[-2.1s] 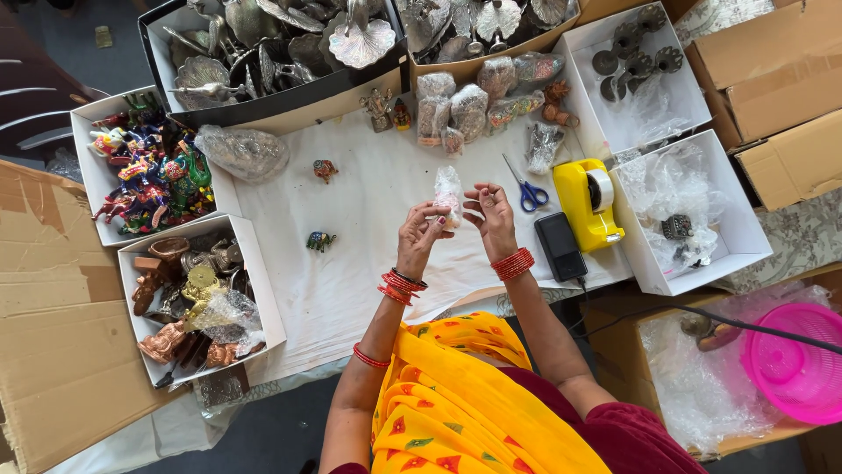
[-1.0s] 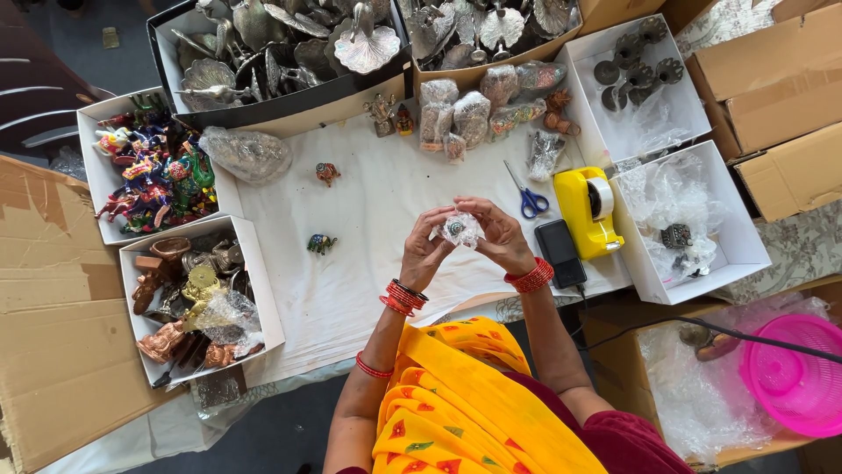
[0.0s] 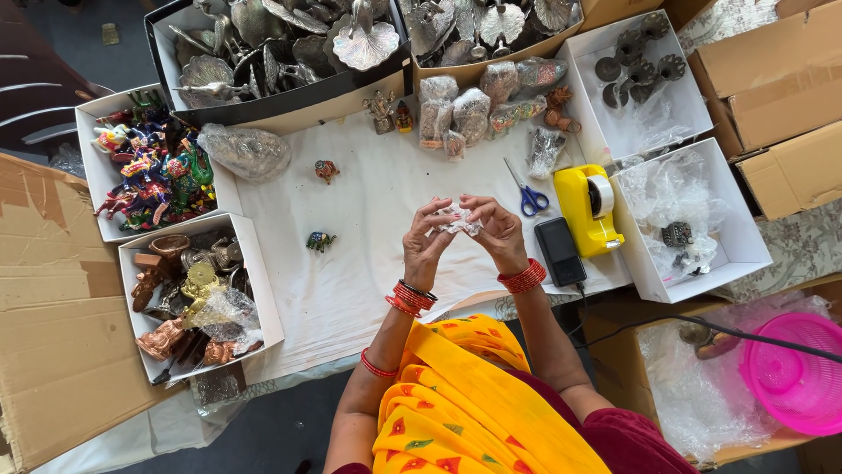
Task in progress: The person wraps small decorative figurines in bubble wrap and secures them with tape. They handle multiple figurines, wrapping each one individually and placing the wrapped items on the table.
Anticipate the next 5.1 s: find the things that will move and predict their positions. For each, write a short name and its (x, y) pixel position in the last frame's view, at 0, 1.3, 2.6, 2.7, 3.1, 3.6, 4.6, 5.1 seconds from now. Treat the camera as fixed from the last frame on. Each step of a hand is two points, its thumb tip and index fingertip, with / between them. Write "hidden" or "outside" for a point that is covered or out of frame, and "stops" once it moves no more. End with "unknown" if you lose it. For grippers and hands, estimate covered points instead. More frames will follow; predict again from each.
left hand: (454, 232)/(455, 221) (446, 221)/(446, 212) (466, 230)/(456, 220) (466, 232)/(458, 222) (460, 233)/(457, 222) (459, 229)/(469, 207) (481, 231)/(478, 215) (477, 231)/(471, 221)
right hand: (466, 232)/(469, 222) (456, 234)/(452, 228) (465, 228)/(467, 222) (464, 229)/(467, 222) (456, 239)/(451, 232) (465, 235)/(462, 232) (493, 220)/(493, 213) (498, 222)/(498, 214)

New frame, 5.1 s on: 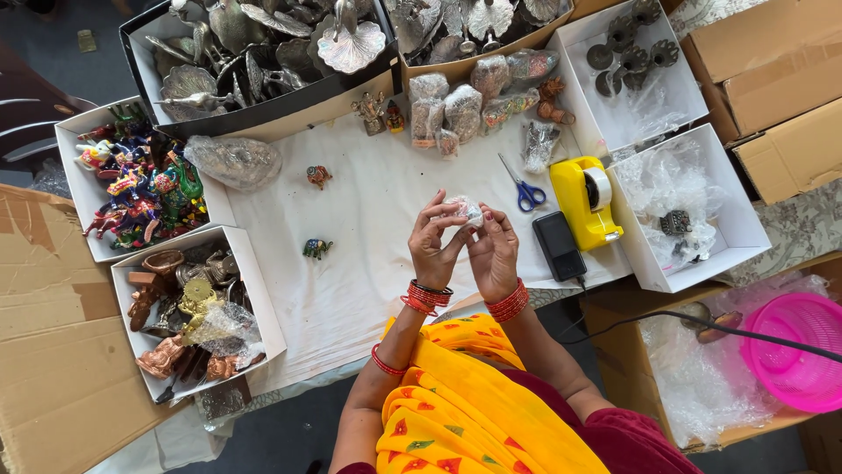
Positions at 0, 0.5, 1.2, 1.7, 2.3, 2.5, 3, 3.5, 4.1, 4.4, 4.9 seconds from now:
small bubble-wrapped figurine: (464, 213) (458, 219) (455, 219) (456, 216) (442, 201) (443, 201) (469, 193) (476, 180) (484, 137) (487, 142) (492, 140)
left hand: (472, 230)/(465, 221) (471, 237)/(442, 207) (451, 229)/(432, 203) (461, 232)/(437, 188) (426, 202)/(429, 189) (426, 193)/(432, 186) (455, 187)/(450, 166) (465, 188)/(456, 168) (385, 276)/(381, 270) (383, 278)/(379, 272) (341, 272)/(332, 264)
right hand: (493, 220)/(492, 213) (478, 225)/(492, 191) (471, 225)/(464, 196) (461, 228)/(466, 208) (441, 234)/(465, 214) (473, 208)/(481, 189) (474, 205)/(472, 188) (471, 201)/(473, 181) (483, 152)/(489, 137) (488, 156)/(491, 140) (491, 157)/(499, 130)

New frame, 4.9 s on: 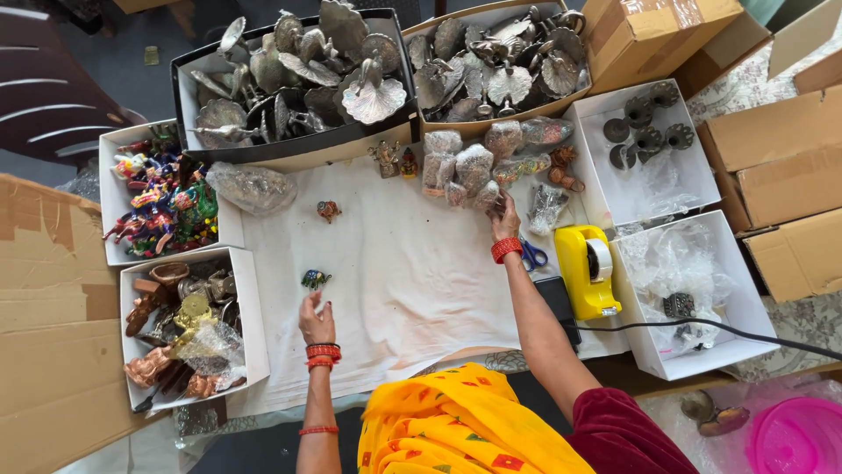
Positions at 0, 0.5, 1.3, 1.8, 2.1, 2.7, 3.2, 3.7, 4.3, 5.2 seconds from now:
small orange and red painted figurine: (409, 165) (409, 165) (395, 164) (398, 244) (416, 287) stops
small piece of bubble wrap: hidden hidden hidden hidden hidden hidden (437, 216) (379, 233) (408, 258) (367, 246)
larger sheet of clear bubble wrap: hidden hidden hidden hidden hidden (674, 235) (475, 209) (411, 245) (515, 201) (681, 277)
left hand: (329, 303)/(322, 294) (314, 300)/(290, 271) (308, 295)/(304, 276) (314, 293)/(306, 275) (318, 299)/(298, 264) (309, 303)/(293, 284) (409, 269)/(389, 239) (398, 246)/(400, 240) (391, 262)/(397, 251) (364, 248)/(371, 235)
right hand: (490, 210)/(500, 186) (487, 215)/(496, 193) (395, 191)/(388, 165) (401, 261)/(397, 250) (438, 272)/(431, 261) (650, 237)/(659, 234) (486, 220)/(478, 212) (457, 240)/(442, 236) (535, 214)/(537, 212) (697, 278)/(700, 286)

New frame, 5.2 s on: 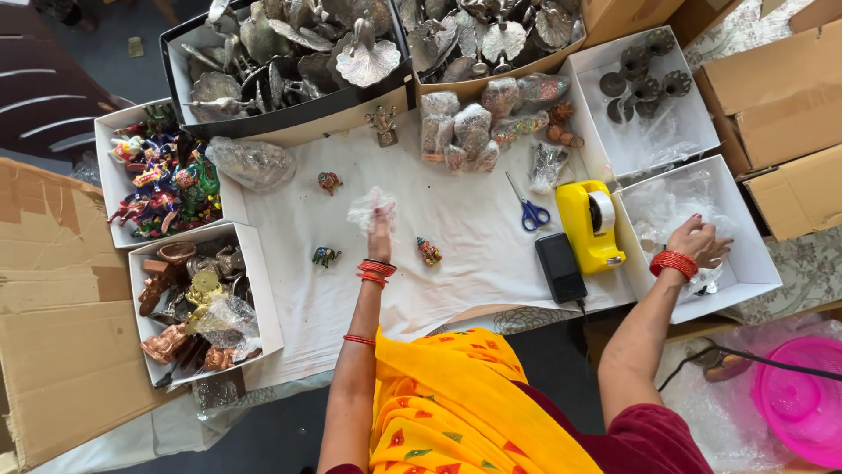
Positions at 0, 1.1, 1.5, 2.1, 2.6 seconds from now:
small piece of bubble wrap: (374, 209) (387, 221) stops
larger sheet of clear bubble wrap: (682, 217) (406, 169) (405, 163) (683, 165) (670, 190)
left hand: (372, 210)/(376, 199) (385, 242)/(369, 220) (385, 253)/(378, 231) stops
right hand: (698, 215)/(700, 223) (424, 195)/(425, 171) (415, 182)/(401, 174) (688, 187)/(685, 165) (622, 193)/(623, 208)

